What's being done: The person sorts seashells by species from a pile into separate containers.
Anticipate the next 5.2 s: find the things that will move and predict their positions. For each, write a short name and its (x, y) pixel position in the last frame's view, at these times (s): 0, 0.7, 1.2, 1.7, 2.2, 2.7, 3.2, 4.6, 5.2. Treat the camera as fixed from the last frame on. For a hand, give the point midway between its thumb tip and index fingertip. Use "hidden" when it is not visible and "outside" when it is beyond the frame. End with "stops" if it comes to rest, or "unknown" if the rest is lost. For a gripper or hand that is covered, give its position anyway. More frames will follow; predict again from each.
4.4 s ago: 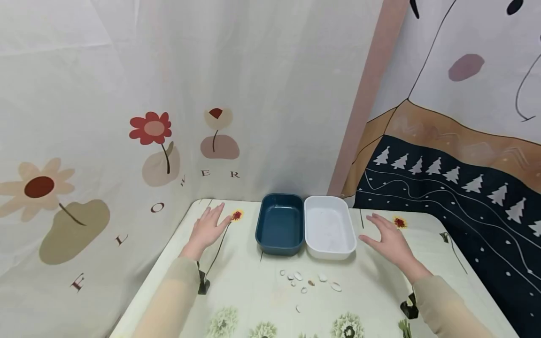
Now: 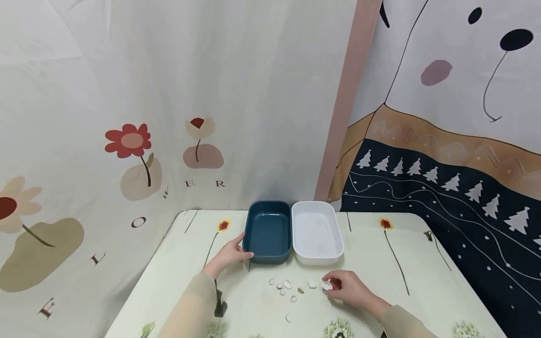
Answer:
white oval seashell: (326, 285) (322, 259) (319, 242) (314, 233) (312, 227) (310, 224) hidden (313, 236) (313, 236)
right hand: (318, 288) (314, 262) (310, 245) (305, 235) (303, 228) (301, 225) (299, 227) (308, 265) (313, 285)

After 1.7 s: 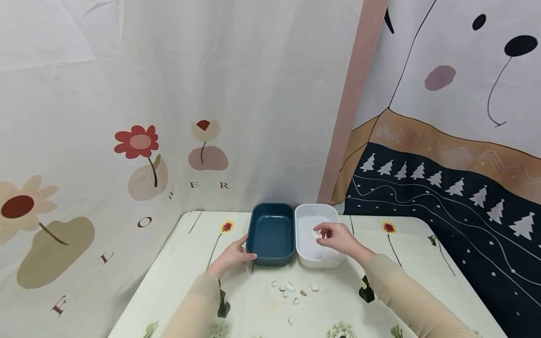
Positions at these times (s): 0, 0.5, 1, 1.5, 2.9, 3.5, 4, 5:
right hand: (308, 237) (306, 230) (305, 227) (302, 229) (311, 267) (316, 287) (315, 291) (316, 291)

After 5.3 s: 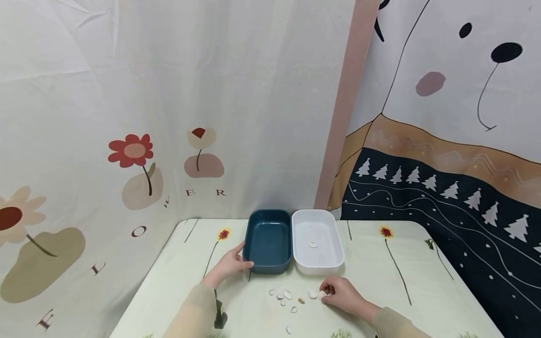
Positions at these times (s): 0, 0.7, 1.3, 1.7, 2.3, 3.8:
pale cream seashell: (322, 294) (322, 291) (322, 283) (318, 278) (317, 255) (308, 235)
right hand: (314, 298) (313, 294) (313, 286) (311, 281) (309, 257) (301, 238)

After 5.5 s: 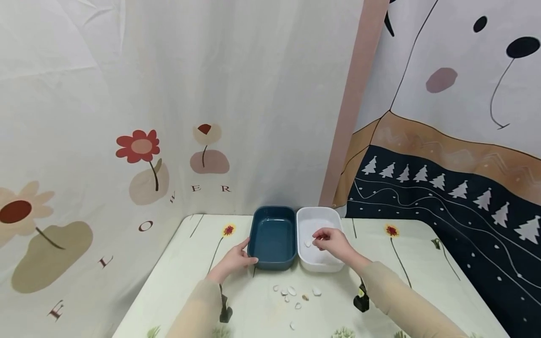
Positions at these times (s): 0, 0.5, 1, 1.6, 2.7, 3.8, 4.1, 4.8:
white rounded seashell: (317, 291) (317, 291) (317, 291) (317, 291) (315, 291) (316, 267) (317, 261) (317, 246)
right hand: (307, 242) (307, 271) (311, 293) (307, 292) (305, 294) (306, 269) (307, 263) (308, 248)

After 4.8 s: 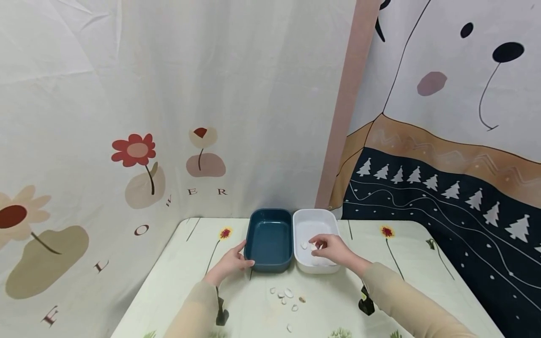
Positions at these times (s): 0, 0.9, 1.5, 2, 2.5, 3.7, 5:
right hand: (304, 249) (301, 245) (298, 252) (288, 272) (283, 289) (280, 293) (280, 295)

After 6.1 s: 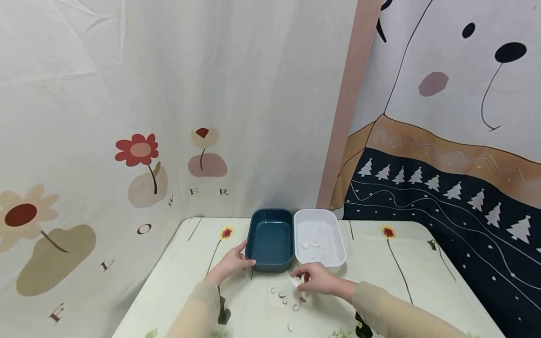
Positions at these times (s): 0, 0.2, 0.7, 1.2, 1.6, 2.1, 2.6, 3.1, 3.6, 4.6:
white oval seashell: (296, 281) (297, 280) (304, 265) (312, 254) (317, 248) (320, 245) (321, 260) stops
right hand: (286, 284) (289, 282) (295, 267) (303, 256) (308, 250) (311, 247) (313, 244) (311, 247) (300, 265) (295, 297)

